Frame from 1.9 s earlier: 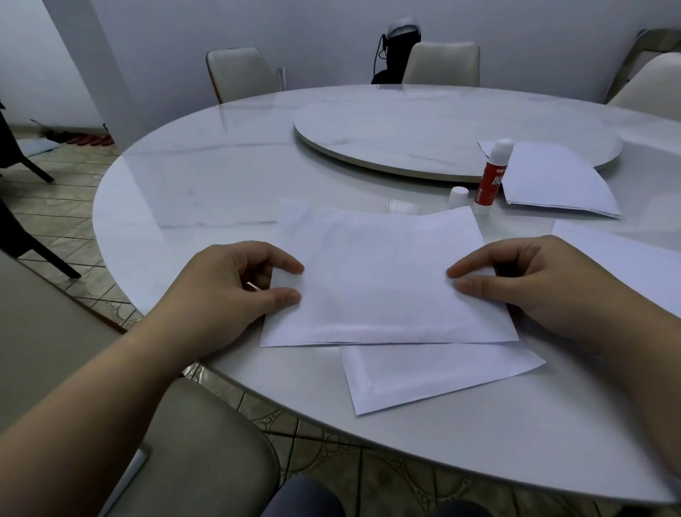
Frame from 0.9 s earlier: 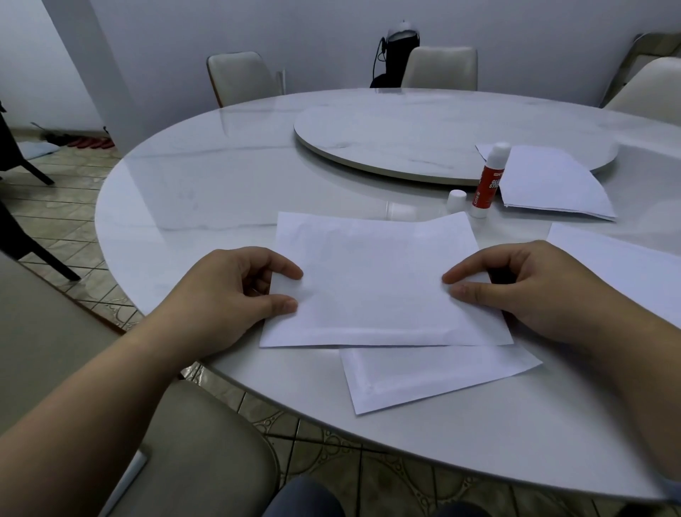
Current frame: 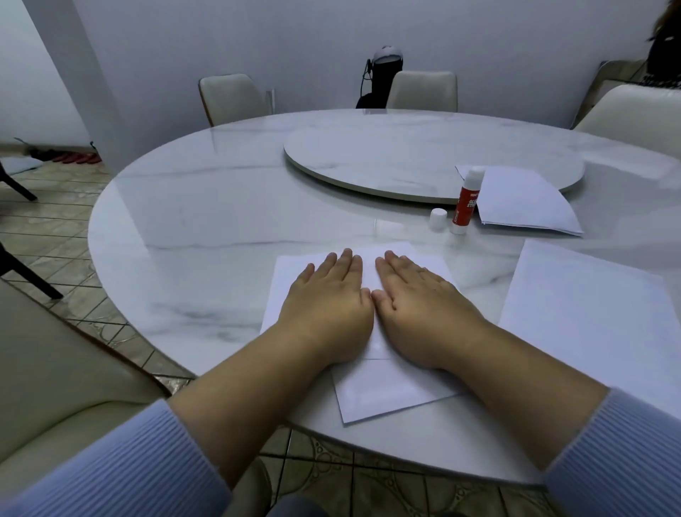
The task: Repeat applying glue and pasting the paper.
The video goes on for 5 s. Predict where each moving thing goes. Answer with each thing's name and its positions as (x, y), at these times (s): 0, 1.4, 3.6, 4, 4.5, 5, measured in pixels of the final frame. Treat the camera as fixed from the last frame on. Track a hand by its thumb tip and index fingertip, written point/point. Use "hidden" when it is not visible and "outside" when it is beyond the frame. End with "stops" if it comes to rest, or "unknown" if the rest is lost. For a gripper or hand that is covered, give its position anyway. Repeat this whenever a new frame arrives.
white paper sheet: (367, 304) (355, 304) (520, 188) (514, 178) hidden hidden
white paper sheet: (388, 384) (388, 384) (388, 384) (388, 384) (375, 321) (384, 326)
red and white glue stick: (467, 201) (467, 201) (467, 201) (467, 201) (496, 166) (446, 224)
left hand: (361, 282)/(357, 246) (290, 275)/(284, 240) (337, 291)/(338, 250) (338, 288)/(339, 249) (313, 269)/(326, 238) (393, 273)/(387, 240)
right hand: (374, 285)/(377, 251) (397, 285)/(435, 228) (515, 215)/(525, 203) (483, 212)/(512, 200) (491, 157)/(487, 170) (427, 222)/(437, 217)

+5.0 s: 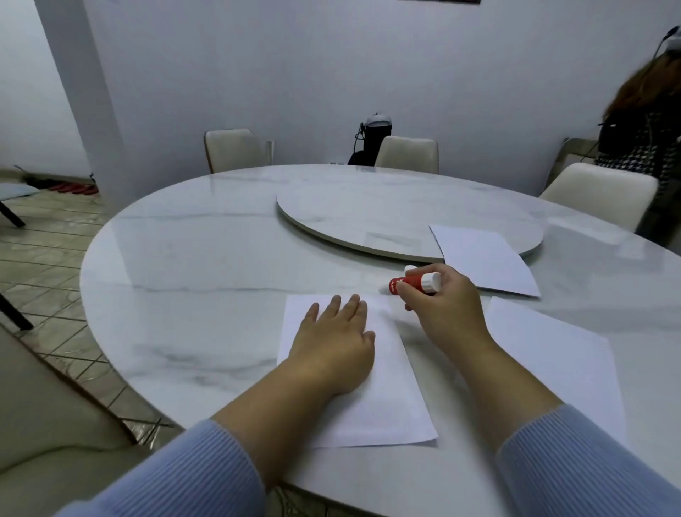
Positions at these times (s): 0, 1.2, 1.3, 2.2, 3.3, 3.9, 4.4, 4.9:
white paper sheet: (356, 375) (326, 395) (333, 388) (320, 377) (340, 390) (331, 395) (326, 384) (322, 377)
red and white glue stick: (413, 284) (570, 328) (565, 316) (437, 354) (396, 290) (446, 438) (489, 310) (431, 332)
left hand: (366, 325)/(362, 293) (362, 342)/(392, 312) (356, 305)/(341, 282) (386, 367)/(391, 324) (360, 349)/(362, 309) (360, 351)/(361, 312) (387, 366)/(375, 320) (383, 374)/(383, 324)
right hand: (397, 281)/(405, 277) (567, 333)/(543, 304) (538, 319)/(550, 296) (422, 356)/(428, 349) (385, 291)/(386, 284) (435, 463)/(421, 426) (469, 305)/(476, 301) (411, 330)/(417, 326)

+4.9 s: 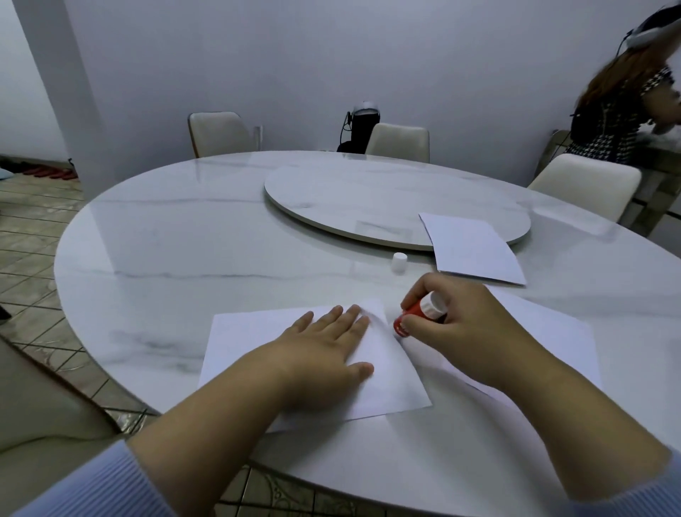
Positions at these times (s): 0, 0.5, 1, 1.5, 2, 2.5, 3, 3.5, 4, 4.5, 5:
white paper sheet: (309, 362) (309, 361) (343, 364) (343, 364) (343, 364) (343, 364) (343, 364) (343, 364) (343, 364) hidden hidden
white paper sheet: (537, 341) (537, 341) (537, 341) (537, 341) (546, 365) outside (463, 237) (386, 337) (376, 351) stops
red and white glue stick: (417, 317) (413, 325) (486, 220) (416, 246) stops
left hand: (369, 359)/(371, 310) (371, 360)/(371, 310) (393, 368)/(403, 316) (406, 373)/(413, 318) (405, 369)/(416, 317) (458, 279)/(440, 229) (396, 273)/(304, 124) (310, 337)/(315, 327) (305, 361)/(308, 347) (304, 374)/(304, 351) (306, 375)/(306, 351)
right hand: (398, 315)/(404, 311) (394, 327)/(396, 323) (477, 235)/(485, 208) (408, 252)/(420, 242) (551, 372)/(553, 319) outside/(673, 280) (521, 260)/(530, 221) (435, 371)/(438, 342) (445, 417)/(438, 359) (451, 431)/(437, 365) (439, 427)/(434, 363)

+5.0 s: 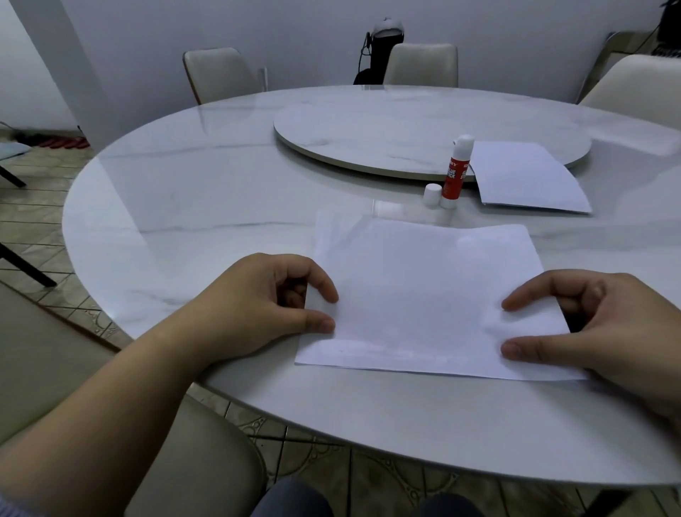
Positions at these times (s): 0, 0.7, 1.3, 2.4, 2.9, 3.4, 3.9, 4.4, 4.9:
stack of white papers: (527, 176) (527, 176) (527, 176) (527, 166) (510, 172) (464, 189) (459, 266) (451, 309) (458, 307)
left hand: (340, 326)/(338, 300) (339, 318)/(341, 304) (392, 273)/(379, 229) (372, 231)/(372, 180) (430, 250)/(434, 193) (336, 140)/(331, 103) (353, 261)/(343, 188) (352, 288)/(339, 241) (361, 281)/(351, 248)
right hand: (508, 381)/(492, 306) (506, 347)/(531, 245) (437, 275)/(436, 236) (475, 192)/(510, 179) unknown

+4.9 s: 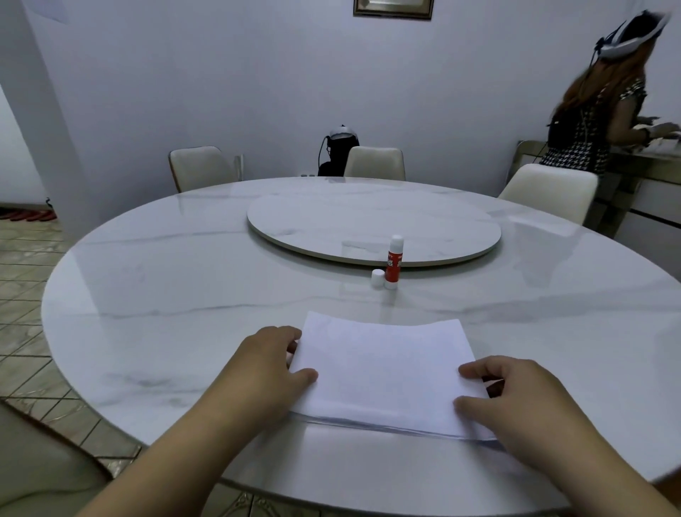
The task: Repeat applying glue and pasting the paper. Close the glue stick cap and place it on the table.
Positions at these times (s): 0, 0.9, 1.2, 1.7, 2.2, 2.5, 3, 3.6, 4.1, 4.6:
red and white glue stick: (394, 263) (394, 262) (405, 234) (383, 286) (366, 279) (365, 282) (379, 291) (376, 288) (369, 288) (365, 290)
left hand: (314, 357)/(308, 328) (302, 283)/(307, 260) (316, 274)/(321, 256) (386, 281)/(394, 280) (365, 270)/(373, 264) (365, 274)/(369, 266) (377, 283)/(383, 273) (375, 280)/(378, 272) (369, 277)/(369, 269) (362, 280)/(368, 275)
right hand: (458, 403)/(454, 369) (387, 263)/(393, 261) (401, 234)/(397, 235) (387, 288)/(369, 307) (375, 304)/(367, 307) (364, 314)/(368, 297) (359, 331)/(384, 288) (363, 329)/(388, 275) (373, 318)/(396, 264) (416, 284)/(405, 253)

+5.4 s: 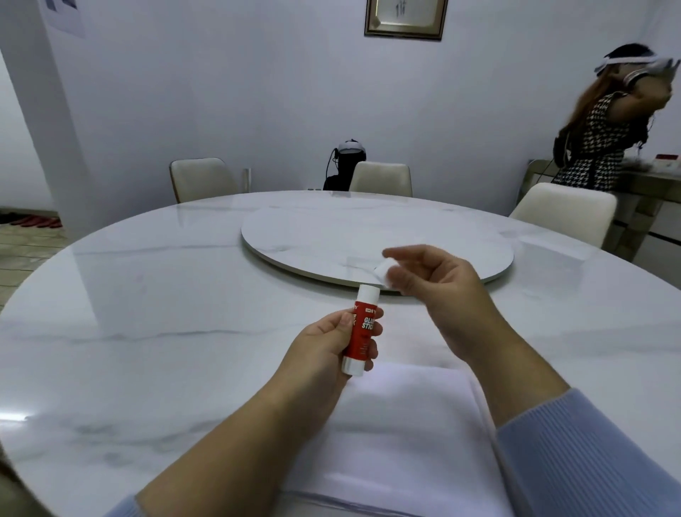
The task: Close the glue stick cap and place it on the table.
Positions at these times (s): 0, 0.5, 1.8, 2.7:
red and white glue stick: (362, 330) (357, 333) (357, 337) (359, 303)
small white glue stick cap: (387, 272) (366, 289) (365, 294) (363, 272)
left hand: (350, 314)/(383, 315) (356, 305)/(390, 320) (355, 302)/(389, 325) (361, 288)/(366, 282)
right hand: (390, 270)/(383, 252) (378, 287)/(361, 276) (366, 291)/(364, 279) (430, 274)/(429, 260)

